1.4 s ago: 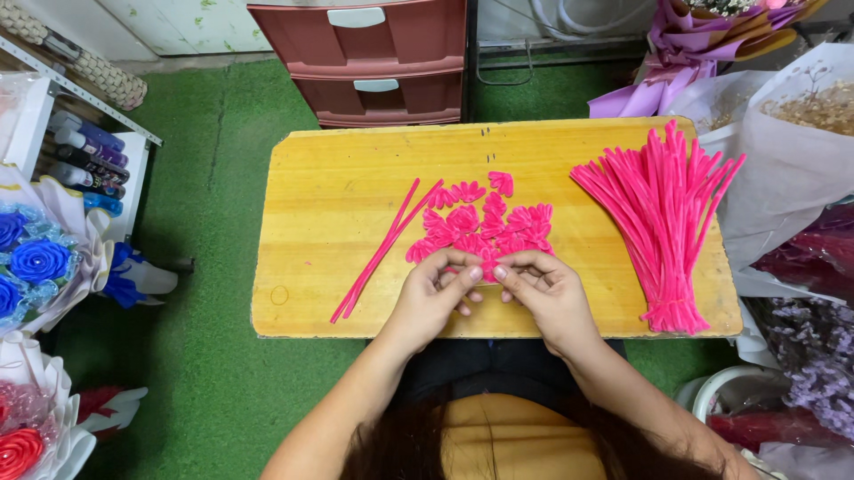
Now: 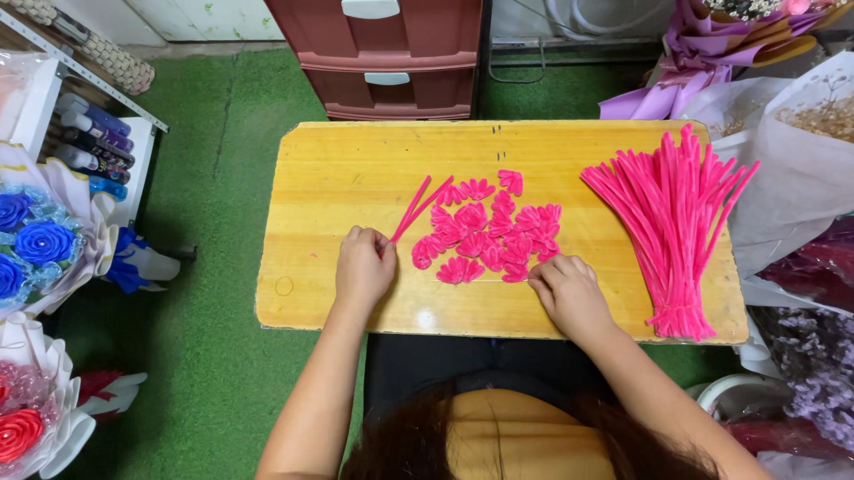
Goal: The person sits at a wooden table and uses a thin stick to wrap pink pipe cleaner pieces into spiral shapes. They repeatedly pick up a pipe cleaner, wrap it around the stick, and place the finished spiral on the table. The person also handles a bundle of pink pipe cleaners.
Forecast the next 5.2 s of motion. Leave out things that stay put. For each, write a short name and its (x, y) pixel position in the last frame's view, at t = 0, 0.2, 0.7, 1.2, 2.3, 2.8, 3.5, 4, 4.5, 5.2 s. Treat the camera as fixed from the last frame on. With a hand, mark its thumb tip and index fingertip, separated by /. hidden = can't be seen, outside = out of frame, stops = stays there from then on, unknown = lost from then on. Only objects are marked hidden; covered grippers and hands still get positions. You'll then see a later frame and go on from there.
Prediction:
pink pipe cleaner: (396, 237) (392, 232) (361, 216) (385, 205) (451, 219) (459, 205) (452, 207) (448, 285) (498, 283) (502, 283)
thin wooden stick: hidden (485, 283) (488, 281) (488, 283) (477, 311) (466, 309) (459, 308) (485, 247) (450, 323) (453, 311)
pink pipe cleaner: (392, 240) (389, 231) (420, 275) stops
left hand: (391, 249)/(384, 251) (386, 241)/(380, 243) (360, 224)/(362, 217) (384, 206)/(393, 207) (492, 261)/(483, 256) (504, 260)/(493, 251) (500, 255)/(488, 248) (503, 290)/(502, 284) (491, 267)/(486, 266) (494, 267)/(491, 267)
right hand: (533, 282)/(536, 279) (533, 282)/(537, 281) (540, 287)/(525, 280) (533, 304)/(527, 304) (516, 295)/(507, 308) (512, 299)/(493, 299) (507, 301)/(511, 320) (538, 259)/(540, 282) (515, 314)/(508, 320) (520, 308)/(520, 318)

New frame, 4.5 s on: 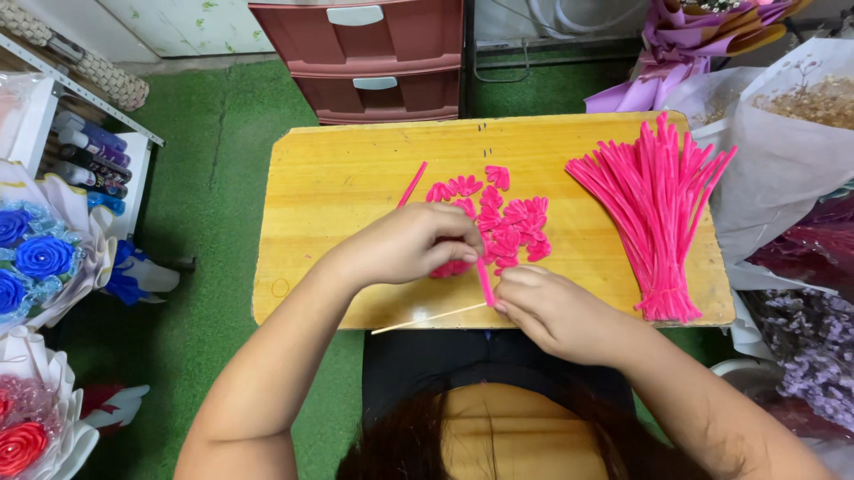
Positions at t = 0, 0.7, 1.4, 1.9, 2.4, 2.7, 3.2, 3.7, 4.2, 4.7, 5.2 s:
pink pipe cleaner: (482, 271) (483, 268) (495, 279) (497, 285) (508, 280) (511, 286) (490, 300) (503, 286) (505, 278) (510, 285) (494, 293)
thin wooden stick: (440, 315) (443, 303) (453, 295) (459, 295) (463, 287) (466, 282) (461, 310) (473, 288) (484, 268) (478, 279) (470, 291)
left hand: (477, 258)/(472, 257) (480, 257)/(477, 258) (485, 264)/(489, 269) (490, 263)/(480, 270) (492, 295)/(490, 292) (490, 286)/(491, 296) (480, 273)/(474, 280) (485, 288)/(481, 287) (493, 312)/(491, 320) (488, 288)/(493, 294) (481, 266)/(477, 273)
right hand: (502, 303)/(497, 310) (507, 296)/(509, 307) (519, 294)/(524, 307) (521, 297)/(526, 304) (530, 286)/(532, 290) (533, 294)/(524, 293) (525, 312)/(524, 318) (535, 294)/(536, 300) (545, 286)/(542, 291) (539, 295)/(532, 300) (533, 302)/(533, 311)

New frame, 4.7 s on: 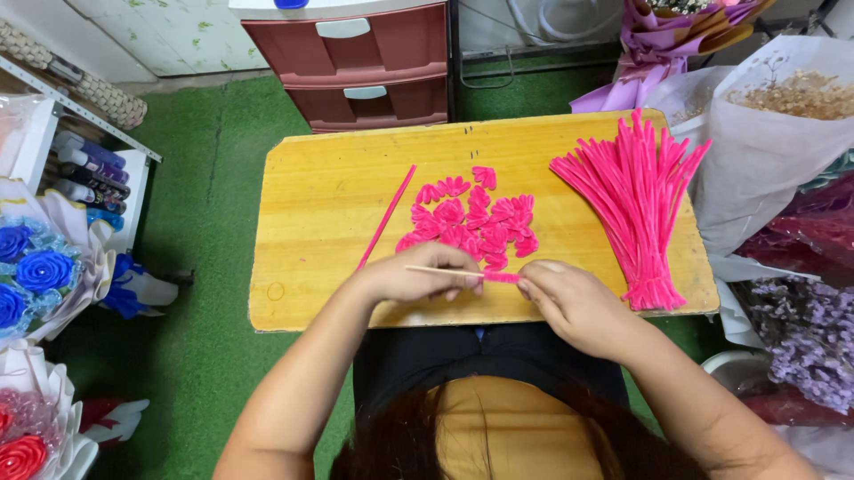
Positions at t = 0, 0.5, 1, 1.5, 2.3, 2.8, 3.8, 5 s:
pink pipe cleaner: (498, 277) (483, 286) (492, 258) (501, 239) (500, 222) (491, 230) (493, 224) (504, 227)
thin wooden stick: (467, 273) (460, 286) (469, 260) (478, 236) (478, 223) (471, 229) (473, 226) (487, 226)
left hand: (477, 281)/(482, 287) (469, 259)/(466, 266) (466, 274)/(468, 271) (467, 256)/(474, 263) (470, 247)/(473, 257) (468, 218)/(466, 232) (462, 243)/(460, 250) (471, 226)/(477, 233)
right hand: (526, 287)/(521, 292) (520, 293)/(522, 303) (523, 269)/(517, 270) (528, 250)/(531, 260) (533, 237)/(531, 242) (524, 240)/(521, 251) (530, 240)/(516, 233) (545, 240)/(542, 254)

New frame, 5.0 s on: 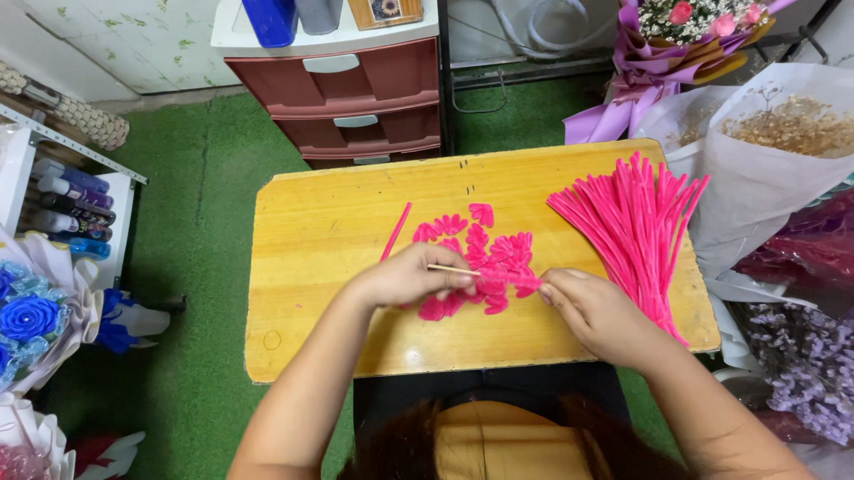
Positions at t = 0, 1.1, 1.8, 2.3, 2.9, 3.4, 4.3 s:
pink pipe cleaner: (504, 279) (503, 280) (505, 277) (499, 282) (505, 275) (492, 297) (486, 297)
thin wooden stick: (486, 275) (491, 276) (492, 272) (486, 278) (491, 270) (483, 295) (481, 297)
left hand: (471, 282)/(477, 286) (467, 293)/(465, 287) (480, 294)/(485, 295) (460, 288)/(454, 284) (473, 288)/(477, 291) (459, 274)/(458, 273) (456, 280)/(451, 278)
right hand: (546, 290)/(542, 303) (548, 296)/(544, 298) (546, 290)/(536, 279) (541, 299)/(528, 285) (551, 289)/(536, 282) (541, 304)/(526, 299) (539, 305)/(522, 297)

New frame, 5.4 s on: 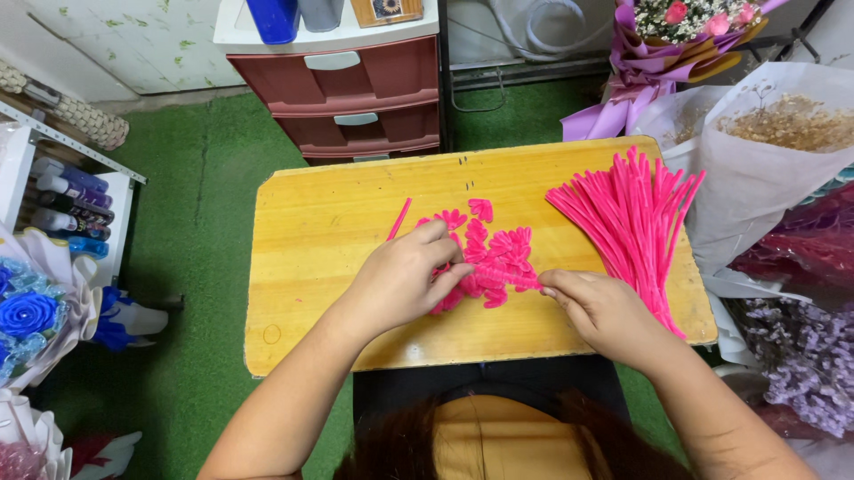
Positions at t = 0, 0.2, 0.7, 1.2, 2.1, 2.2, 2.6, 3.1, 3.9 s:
pink pipe cleaner: (503, 276) (505, 274) (496, 292) (501, 266) (498, 273) (498, 273) (500, 277) (499, 280) (499, 286)
thin wooden stick: (491, 273) (492, 271) (484, 292) (489, 262) (488, 270) (488, 270) (488, 274) (486, 278) (484, 285)
left hand: (462, 270)/(451, 270) (466, 271)/(455, 271) (465, 280)/(462, 277) (462, 264)/(467, 271) (459, 265)/(451, 263) (461, 267)/(454, 267) (462, 266)/(455, 266) (461, 273)/(462, 267) (463, 287)/(457, 285)
right hand: (553, 289)/(535, 284) (554, 292)/(539, 284) (547, 293)/(528, 297) (544, 273)/(529, 278) (546, 287)/(531, 290) stops

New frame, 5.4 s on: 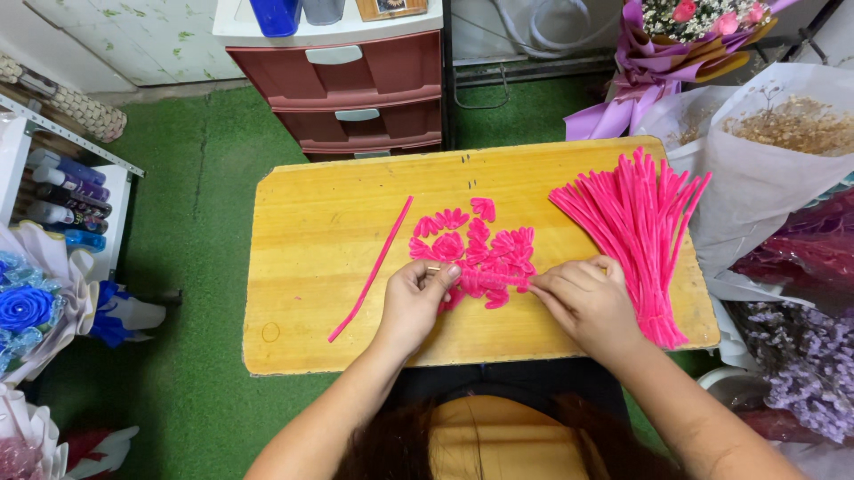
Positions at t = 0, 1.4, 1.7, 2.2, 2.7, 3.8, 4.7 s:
pink pipe cleaner: (494, 277) (488, 286) (485, 282) (474, 281) (478, 286) (486, 295) (481, 295)
thin wooden stick: (482, 275) (479, 285) (477, 279) (470, 279) (474, 284) (506, 299) (499, 298)
left hand: (458, 265)/(454, 273) (478, 279)/(472, 286) (476, 273)/(469, 281) (463, 273)/(457, 285) (467, 276)/(461, 290) (469, 300)/(471, 288) (466, 309)/(462, 285)
right hand: (534, 286)/(533, 284) (503, 288)/(500, 290) (498, 284)/(496, 283) (489, 292)/(483, 285) (492, 294)/(489, 290) (504, 301)/(506, 296) (511, 302)/(506, 297)

